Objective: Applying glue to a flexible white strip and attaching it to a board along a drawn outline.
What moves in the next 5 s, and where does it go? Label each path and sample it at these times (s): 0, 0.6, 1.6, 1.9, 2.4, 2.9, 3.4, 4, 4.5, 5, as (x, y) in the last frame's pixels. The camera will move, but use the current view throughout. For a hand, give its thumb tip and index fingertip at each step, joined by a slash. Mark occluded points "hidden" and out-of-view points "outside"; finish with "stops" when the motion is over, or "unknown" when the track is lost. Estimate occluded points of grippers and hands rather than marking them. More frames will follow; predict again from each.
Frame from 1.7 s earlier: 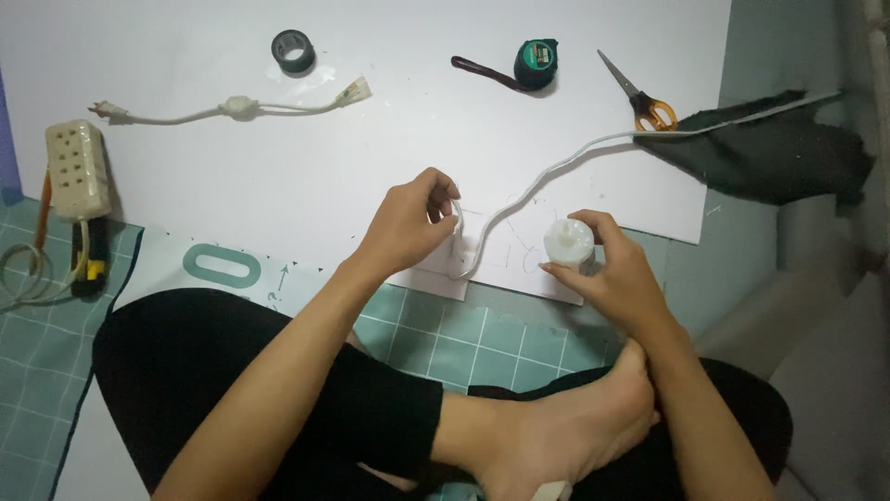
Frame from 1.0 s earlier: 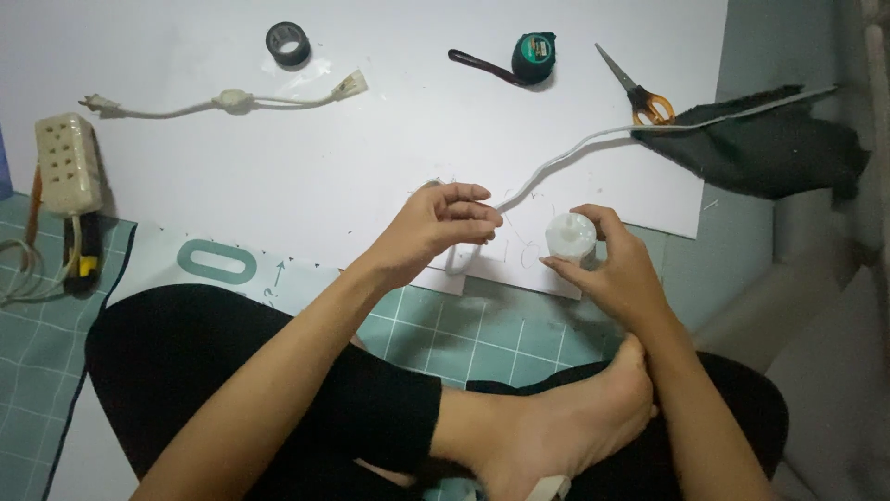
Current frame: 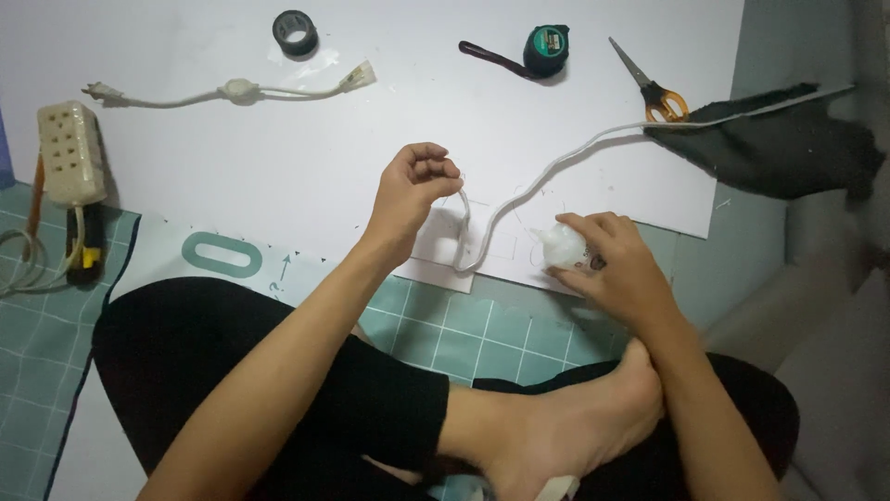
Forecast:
left hand: (460, 185)/(446, 153) (455, 186)/(445, 157) (458, 187)/(447, 158) (458, 190)/(448, 161) (457, 195)/(452, 166) (464, 184)/(459, 170) (496, 212)/(493, 211) (500, 215)/(496, 212) (505, 216)/(498, 215) (511, 206)/(495, 219)
right hand: (554, 274)/(561, 217) (554, 275)/(548, 220) (551, 276)/(544, 219) (549, 275)/(545, 218) (551, 275)/(546, 220) (551, 274)/(548, 218) (550, 273)/(546, 218) (550, 271)/(547, 217) (550, 273)/(547, 217) (548, 274)/(538, 215)

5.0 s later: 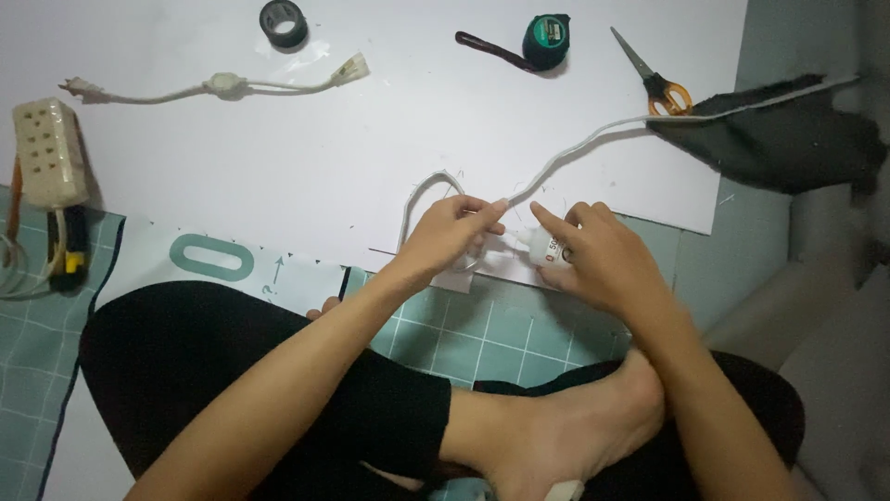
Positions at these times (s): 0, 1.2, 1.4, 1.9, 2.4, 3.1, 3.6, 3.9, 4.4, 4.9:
translucent white glue bottle: (548, 248) (534, 239) (532, 239) (531, 236) (541, 234) (552, 236) stops
left hand: (507, 204)/(492, 217) (503, 195)/(487, 211) (502, 196)/(487, 212) (499, 199)/(482, 209) (514, 198)/(490, 199) (516, 178)/(505, 185) (506, 170)/(514, 192) (510, 177)/(518, 193) (503, 171)/(528, 181) (487, 163)/(521, 166)
right hand: (545, 272)/(535, 212) (540, 262)/(523, 204) (539, 260)/(526, 204) (540, 261)/(531, 200) (537, 265)/(538, 197) (535, 262)/(548, 201) (540, 267)/(553, 206) (541, 269)/(551, 207) (535, 275)/(541, 203) (539, 274)/(542, 204)

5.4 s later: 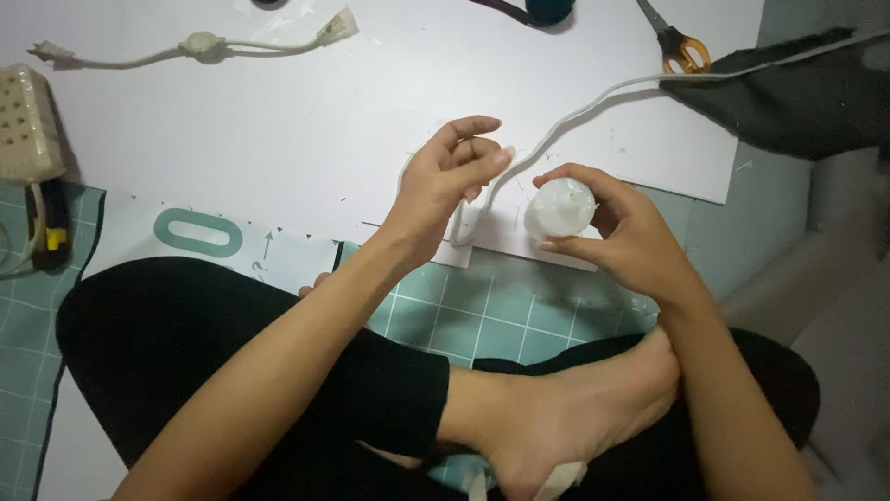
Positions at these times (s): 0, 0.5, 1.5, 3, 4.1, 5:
left hand: (504, 158)/(493, 124) (511, 178)/(505, 134) (517, 178)/(510, 137) (472, 184)/(481, 162) (468, 169)/(470, 140) (468, 164)/(467, 142)
right hand: (544, 253)/(548, 175) (540, 254)/(545, 175) (543, 248)/(554, 170) (554, 229)/(579, 175) (560, 229)/(584, 175) (553, 237)/(551, 182)

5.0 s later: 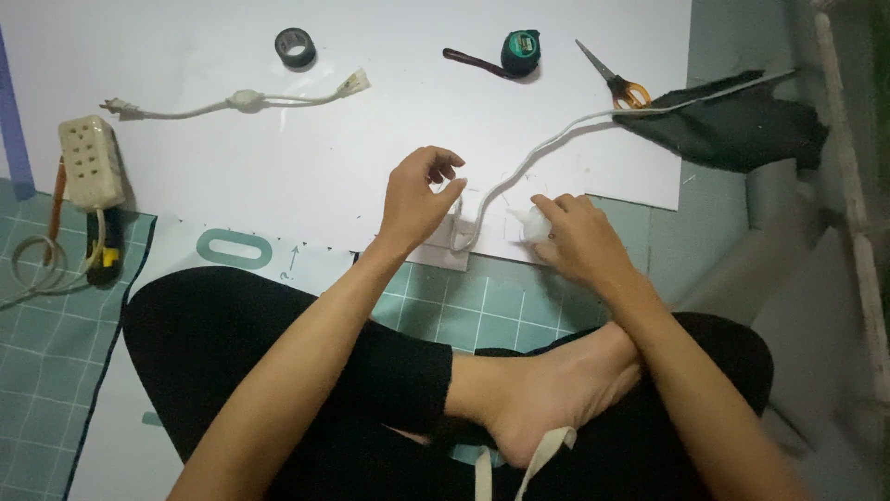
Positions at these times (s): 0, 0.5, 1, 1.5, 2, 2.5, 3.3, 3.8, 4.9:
translucent white glue bottle: (537, 225) (534, 228) (532, 229) (530, 229) (531, 228) (533, 229) (584, 195) (675, 224) (663, 225)
left hand: (461, 184)/(461, 165) (463, 167)/(455, 158) (470, 167)/(455, 157) (469, 169)/(457, 161) (470, 169)/(457, 161) (469, 168)/(458, 161) (473, 185)/(465, 177) (472, 194)/(465, 184) (479, 199)/(478, 187)
right hand: (539, 247)/(534, 200) (537, 246)/(533, 202) (534, 247)/(531, 202) (533, 248)/(526, 200) (535, 247)/(528, 202) (537, 248)/(529, 201) (558, 222)/(587, 171) (657, 243)/(682, 200) (657, 244)/(677, 196)

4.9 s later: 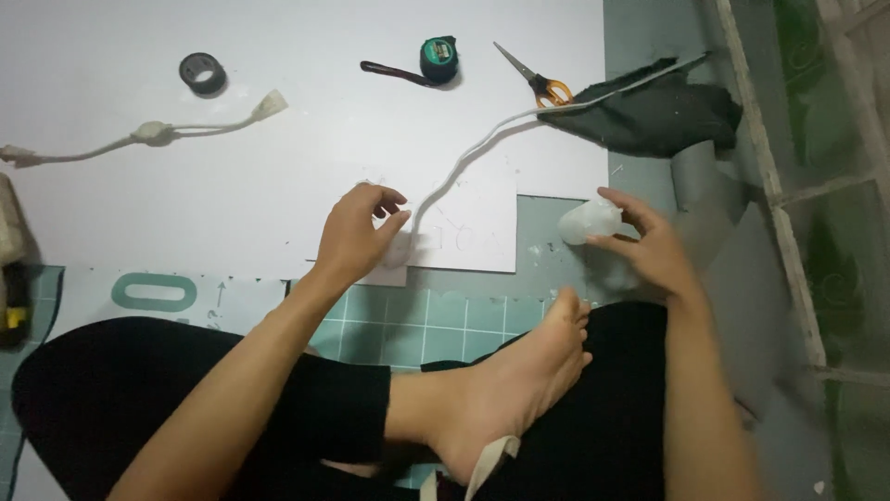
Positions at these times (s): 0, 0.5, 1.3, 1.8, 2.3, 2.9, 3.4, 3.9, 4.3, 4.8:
translucent white glue bottle: (591, 221) (578, 234) (579, 231) (578, 231) (584, 229) (584, 225) (586, 230) (580, 225) (584, 222) (572, 213)
flexible white strip: (463, 156) (465, 155) (465, 155) (465, 155) (465, 155) (465, 155) (465, 155) (465, 155) (465, 155) (444, 169)
left hand: (405, 216)/(403, 204) (541, 246)/(562, 204) (567, 232)/(569, 204) (569, 234)/(585, 210) (569, 216)/(575, 190) (577, 194)/(599, 188) (574, 197)/(605, 199) (569, 188)/(591, 165) (448, 212)/(445, 178) (393, 224)/(391, 204)
right hand: (587, 241)/(602, 192) (563, 252)/(590, 215) (569, 247)/(594, 215) (572, 246)/(594, 211) (574, 246)/(597, 210) (579, 243)/(596, 207) (588, 248)/(601, 207) (579, 242)/(594, 203) (572, 250)/(613, 196) (439, 193)/(429, 181)

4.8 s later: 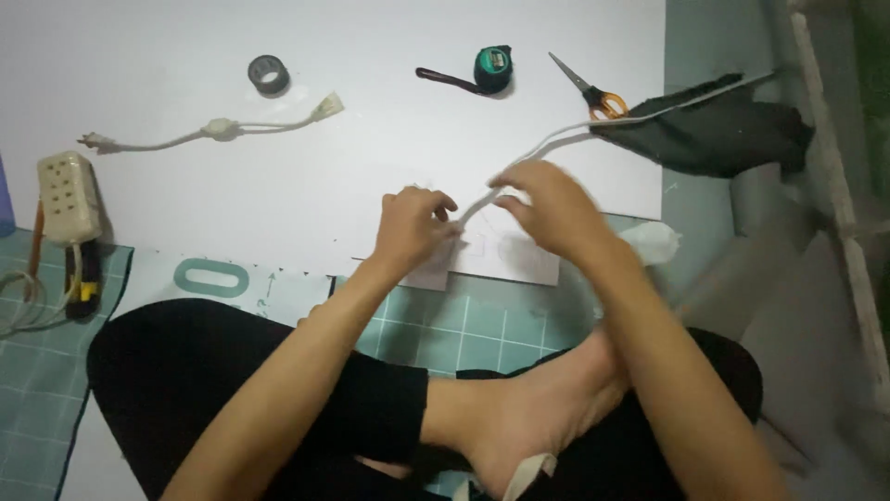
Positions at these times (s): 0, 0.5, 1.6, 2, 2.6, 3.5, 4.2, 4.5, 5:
flexible white strip: (506, 181) (518, 176) (526, 231) (526, 232) (523, 228) (529, 225) (517, 236) stops
left hand: (455, 231)/(454, 212) (460, 229)/(458, 211) (456, 224)/(461, 222) (459, 222)/(463, 226) (462, 224)/(460, 224) (472, 222)/(457, 148) (467, 227)/(481, 182) stops
right hand: (509, 206)/(500, 194) (489, 192)/(490, 197) (495, 233)/(492, 230) (490, 231)/(492, 232) (489, 228)/(491, 233) (492, 228)/(488, 229) (483, 149)/(483, 133) stops

